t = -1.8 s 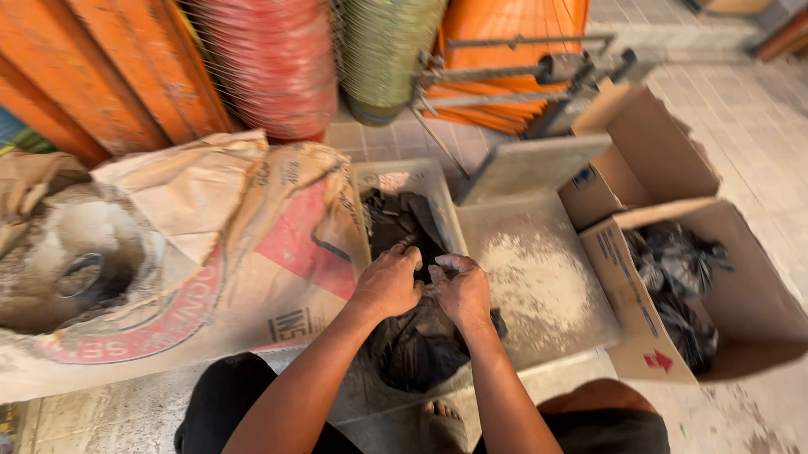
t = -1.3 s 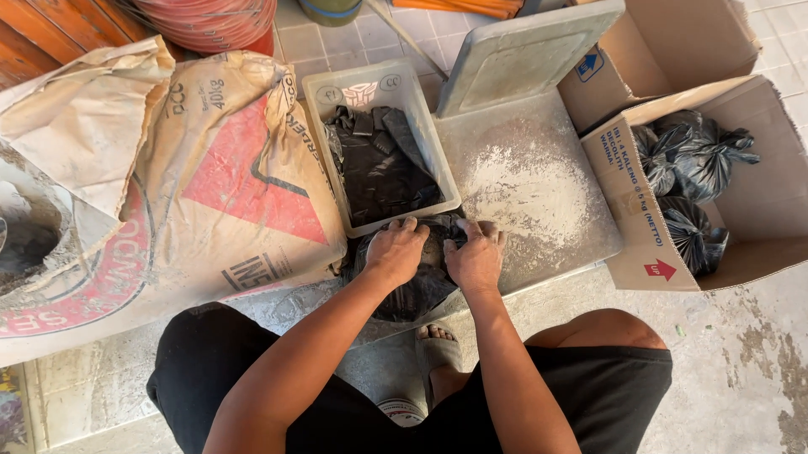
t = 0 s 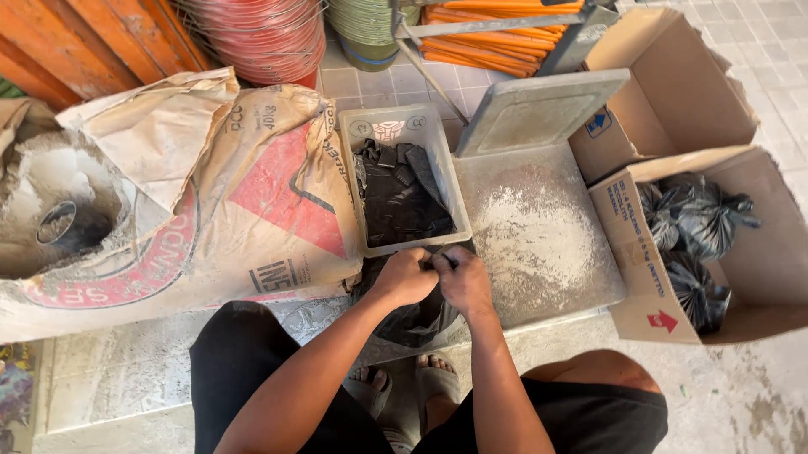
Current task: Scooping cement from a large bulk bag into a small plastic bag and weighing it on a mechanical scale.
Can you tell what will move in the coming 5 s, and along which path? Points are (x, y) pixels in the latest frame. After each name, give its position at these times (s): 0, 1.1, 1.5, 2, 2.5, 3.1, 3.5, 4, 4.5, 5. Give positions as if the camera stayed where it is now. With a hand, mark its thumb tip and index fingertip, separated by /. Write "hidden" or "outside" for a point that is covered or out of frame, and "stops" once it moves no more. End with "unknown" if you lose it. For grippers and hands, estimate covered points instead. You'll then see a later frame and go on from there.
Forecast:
open black plastic bag of cement: (410, 309) (444, 324) (539, 274) (602, 230) (576, 230) (576, 234) (602, 229) (600, 218) (590, 215) (597, 211)
left hand: (441, 259)/(435, 263) (487, 261)/(473, 260) (558, 231)/(545, 230) (618, 198)/(607, 198) (576, 210)/(565, 200) (577, 209)/(569, 205) (618, 190)/(617, 188) (612, 186)/(605, 184) (599, 202)/(582, 178) (589, 203)/(569, 174)
right hand: (435, 256)/(438, 259) (502, 255)/(503, 277) (585, 225)/(586, 251) (644, 193)/(640, 213) (609, 205)/(613, 221) (612, 204)/(614, 220) (662, 174)/(654, 197) (651, 171)/(645, 196) (612, 202)/(637, 198) (612, 203)/(650, 188)

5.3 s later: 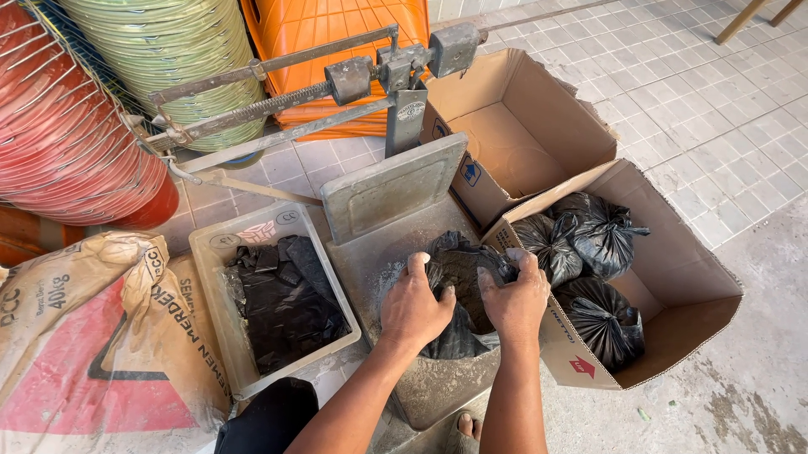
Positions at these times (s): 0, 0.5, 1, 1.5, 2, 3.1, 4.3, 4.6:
open black plastic bag of cement: (457, 300) (458, 297) (454, 302) (457, 303) (457, 304) (458, 310) outside outside
left hand: (447, 289)/(422, 259) (451, 289)/(427, 259) (447, 282)/(432, 258) (448, 285)/(444, 279) (449, 285)/(444, 281) (436, 283)/(446, 274) (351, 411)/(358, 394) (293, 446)/(303, 424)
right hand: (481, 271)/(510, 251) (481, 274)/(500, 265) (476, 268)/(489, 271) (476, 273)/(485, 275) (477, 264)/(490, 288) (493, 265)/(509, 303) (436, 372)/(443, 411) (360, 401)/(373, 433)

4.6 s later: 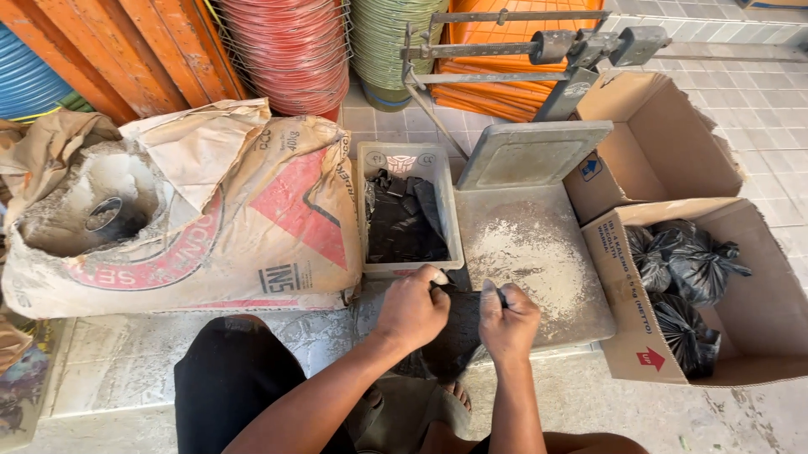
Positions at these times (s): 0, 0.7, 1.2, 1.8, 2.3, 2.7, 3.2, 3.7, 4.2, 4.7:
open black plastic bag of cement: (442, 335) (423, 321) (418, 324) (406, 321) stops
small round metal scoop cup: (104, 213) (104, 213) (104, 213) (104, 213) (104, 213) (117, 212) (132, 213) (109, 198) (176, 172) (343, 225)
left hand: (438, 291)/(444, 283) (396, 280)/(396, 272) (406, 284)/(399, 271) (313, 244)/(306, 233) (126, 228)/(113, 223) (110, 222)/(99, 221) (116, 222)/(111, 223) (100, 214)/(107, 217) (155, 186)/(168, 185) (332, 218)/(322, 198)
right hand: (485, 287)/(488, 313) (450, 277)/(456, 284) (426, 260)/(435, 254) (336, 229)/(339, 225) (161, 207)/(163, 202) (141, 202)/(154, 196) (155, 205)/(174, 199) (133, 180)/(148, 184) (200, 162)/(207, 156) (369, 221)/(366, 216)

